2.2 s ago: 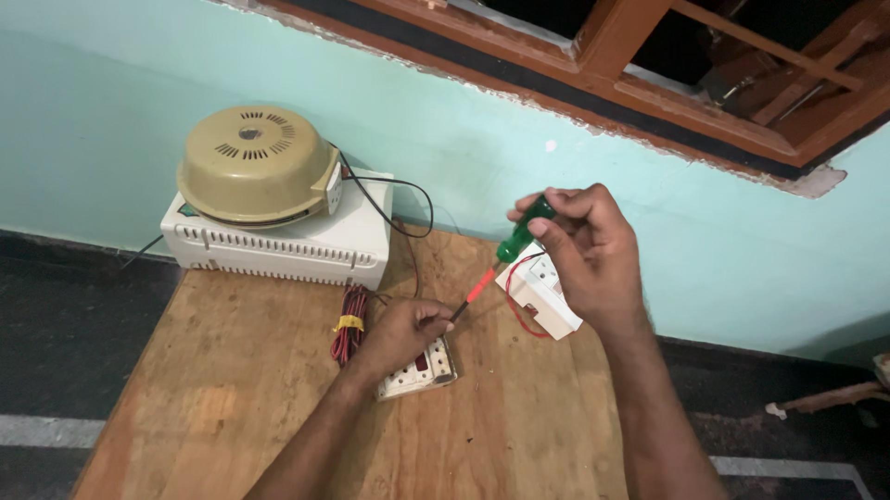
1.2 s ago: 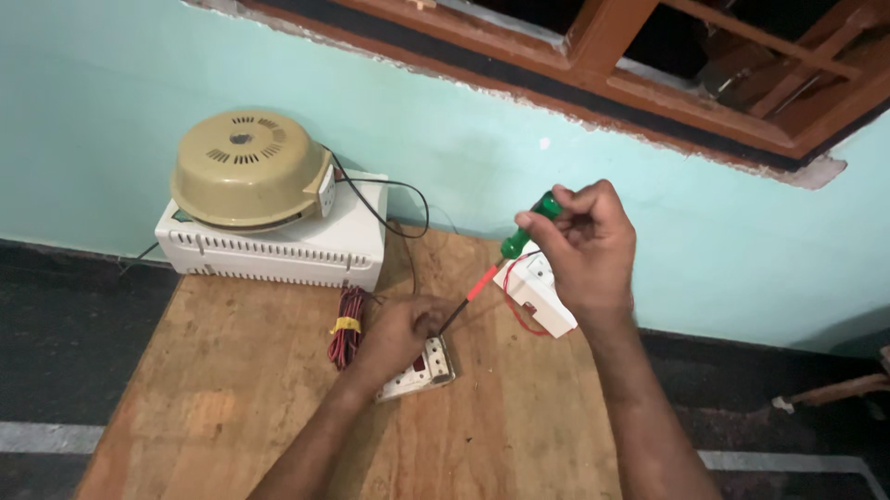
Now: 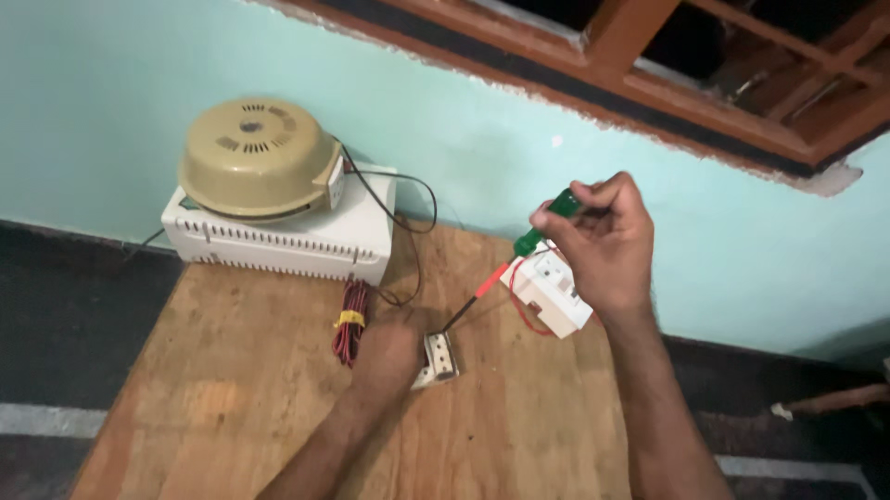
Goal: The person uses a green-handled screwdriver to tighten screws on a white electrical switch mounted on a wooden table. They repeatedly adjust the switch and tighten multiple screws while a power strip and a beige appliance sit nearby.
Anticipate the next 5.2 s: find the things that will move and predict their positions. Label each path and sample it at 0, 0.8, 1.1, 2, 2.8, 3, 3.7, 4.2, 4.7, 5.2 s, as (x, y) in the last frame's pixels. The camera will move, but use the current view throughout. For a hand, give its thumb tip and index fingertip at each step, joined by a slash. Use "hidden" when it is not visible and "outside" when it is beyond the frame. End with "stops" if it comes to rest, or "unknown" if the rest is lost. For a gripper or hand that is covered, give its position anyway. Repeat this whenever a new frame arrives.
green-handled screwdriver: (512, 260) (508, 262) (510, 263) (515, 269) (517, 266) (508, 261) (509, 259) (544, 268) (590, 432) (585, 438)
left hand: (416, 344)/(424, 331) (414, 341)/(421, 329) (412, 338)/(423, 323) (413, 344)/(419, 332) (412, 344)/(418, 334) (413, 336)/(420, 327) (414, 339)/(424, 327) (427, 337)/(427, 323) (432, 409)/(437, 334) (432, 410)/(424, 347)
right hand: (541, 219)/(582, 206) (531, 237)/(566, 216) (529, 231)/(564, 209) (538, 225)/(579, 206) (538, 226)/(579, 213) (538, 231)/(564, 201) (530, 226)/(563, 205) (558, 223)/(589, 197) (492, 397)/(502, 384) (496, 388)/(502, 381)

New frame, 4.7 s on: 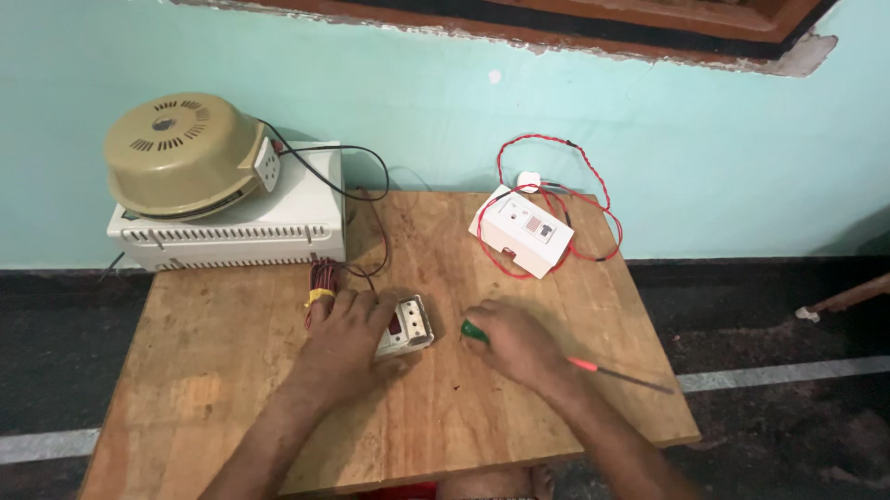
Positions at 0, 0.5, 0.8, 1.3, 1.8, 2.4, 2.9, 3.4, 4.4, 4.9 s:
green-handled screwdriver: (567, 360) (564, 366) (499, 328) (461, 331) (459, 329) (484, 293) (503, 275) (478, 283) (489, 280) (485, 285)
small white switch and socket board: (403, 328) (410, 329) (410, 320) (408, 321) (406, 320) (408, 321) (394, 306) stops
left hand: (404, 365)/(396, 292) (407, 366)/(389, 307) (412, 325)/(390, 276) (417, 363)/(411, 287) (416, 364)/(408, 285) (417, 365)/(407, 289) (437, 337)/(448, 324) (442, 341)/(443, 332) stops
right hand: (466, 343)/(474, 329) (471, 334)/(475, 327) (477, 333)/(478, 332) (439, 344)/(442, 342) (443, 341)/(444, 340) (450, 301)/(472, 288) (610, 176)/(556, 213) (544, 197)/(509, 237) (564, 193)/(526, 228) (568, 198)/(529, 230)

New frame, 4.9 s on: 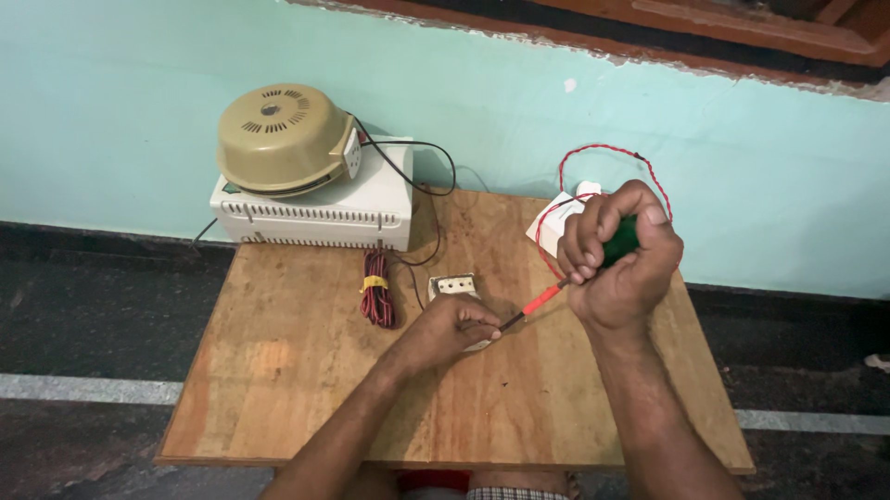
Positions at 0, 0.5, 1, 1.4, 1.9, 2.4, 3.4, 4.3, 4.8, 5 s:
green-handled screwdriver: (566, 281) (551, 285) (561, 286) (544, 288) (557, 285) (556, 291) (561, 287) (560, 286) (553, 275) (544, 272)
right hand: (660, 202)/(614, 231) (617, 249)/(620, 223) (601, 246)/(634, 232) (581, 265)/(613, 251) (575, 250)/(618, 233) (589, 257)/(622, 239) (589, 260)/(630, 233) (596, 250)/(629, 235) (541, 231)/(553, 217) (578, 240)/(593, 222)

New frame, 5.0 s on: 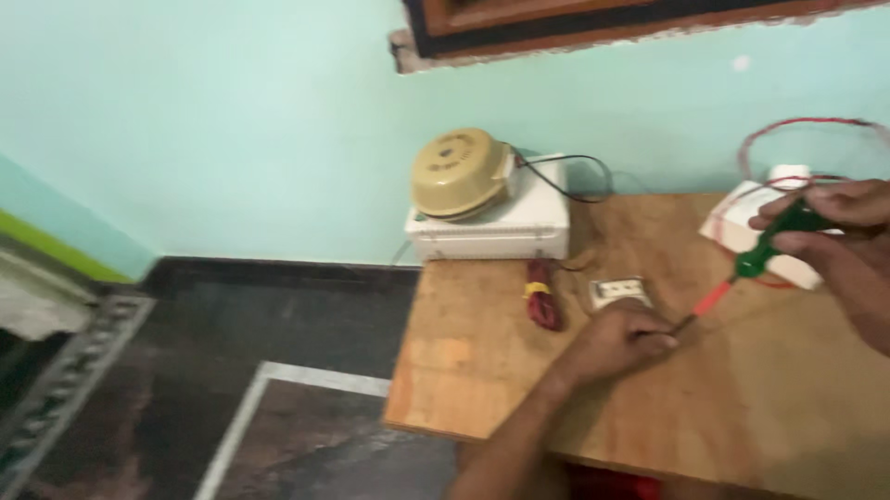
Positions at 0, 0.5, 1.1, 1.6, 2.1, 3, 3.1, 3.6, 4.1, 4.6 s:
green-handled screwdriver: (737, 275) (744, 279) (748, 288) (755, 285) (768, 285) (759, 277) (767, 278) (754, 255) (725, 194) (720, 196)
small white switch and socket board: (620, 299) (627, 304) (624, 306) (625, 306) (634, 307) (633, 306) (632, 307) (629, 290) (627, 252) (621, 249)
left hand: (676, 348)/(673, 339) (680, 349)/(676, 340) (676, 351)/(678, 340) (679, 350)/(681, 341) (681, 350)/(685, 338) (686, 348)/(687, 337) (681, 350)/(677, 349) (683, 335)/(684, 324) (662, 295)/(682, 263) (661, 287)/(665, 282)
right hand: (783, 235)/(803, 212) (784, 249)/(826, 222) (795, 256)/(845, 231) (794, 248)/(851, 218) (807, 245)/(858, 219) (820, 234)/(854, 205) (833, 229)/(887, 206) (853, 169)/(843, 184) (794, 112)/(788, 146) (796, 114)/(782, 148)

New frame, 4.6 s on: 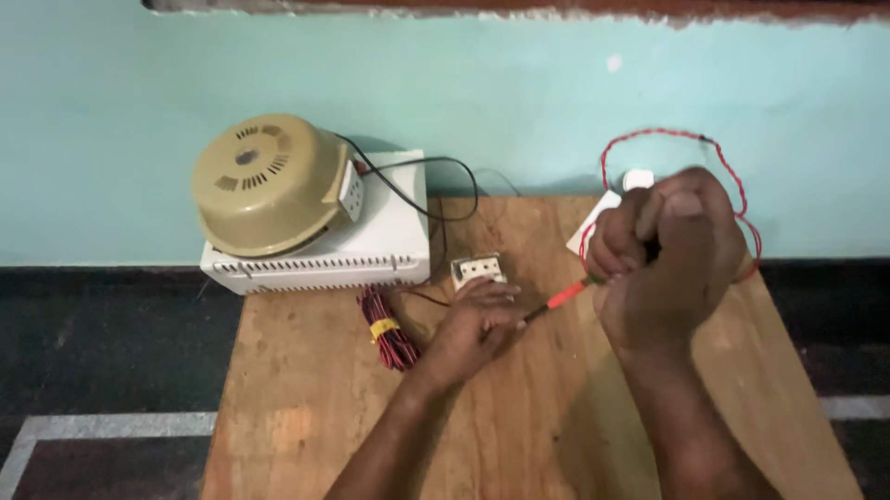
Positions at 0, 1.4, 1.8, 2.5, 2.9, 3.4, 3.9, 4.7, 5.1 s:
green-handled screwdriver: (592, 279) (617, 319) (657, 329) (674, 375) (591, 345) (554, 346) (557, 329) (610, 326) (600, 322)
small white switch and socket board: (480, 279) (495, 305) (495, 302) (508, 315) (510, 326) (511, 325) (512, 326) (507, 316) (506, 315)
left hand: (520, 325)/(524, 318) (490, 349)/(485, 279) (496, 353)/(486, 284) (495, 358)/(517, 295) (510, 364)/(515, 292) (512, 364)/(513, 296) (513, 364)/(512, 295) (519, 367)/(525, 311) (525, 365)/(523, 312)
right hand: (680, 190)/(661, 228) (696, 303)/(729, 269) (619, 330)/(625, 321) (571, 362)/(574, 352) (562, 350)/(574, 344) (534, 355)/(544, 351) (527, 353)/(546, 323) (808, 248)/(691, 298) (771, 250)/(669, 296)

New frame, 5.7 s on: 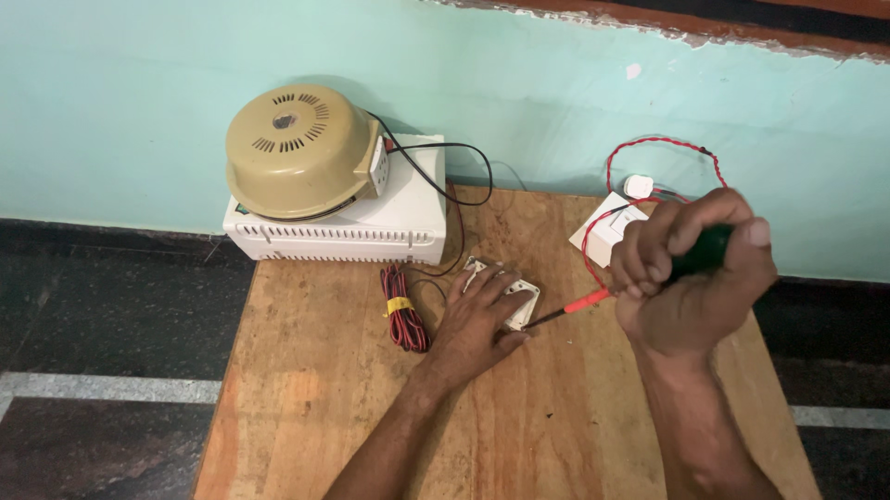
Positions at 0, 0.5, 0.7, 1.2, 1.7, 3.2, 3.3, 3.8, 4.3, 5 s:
green-handled screwdriver: (615, 289) (600, 281) (599, 284) (609, 297) (618, 302) (616, 297) (603, 308) (605, 309) (611, 300) (605, 309)
right hand: (773, 223)/(685, 249) (672, 250)/(692, 216) (659, 258)/(688, 235) (660, 274)/(709, 259) (669, 285)/(733, 292) (675, 279)/(741, 260) (665, 296)/(710, 282) (649, 291)/(729, 284) (663, 300)/(726, 286) (648, 298)/(717, 277)

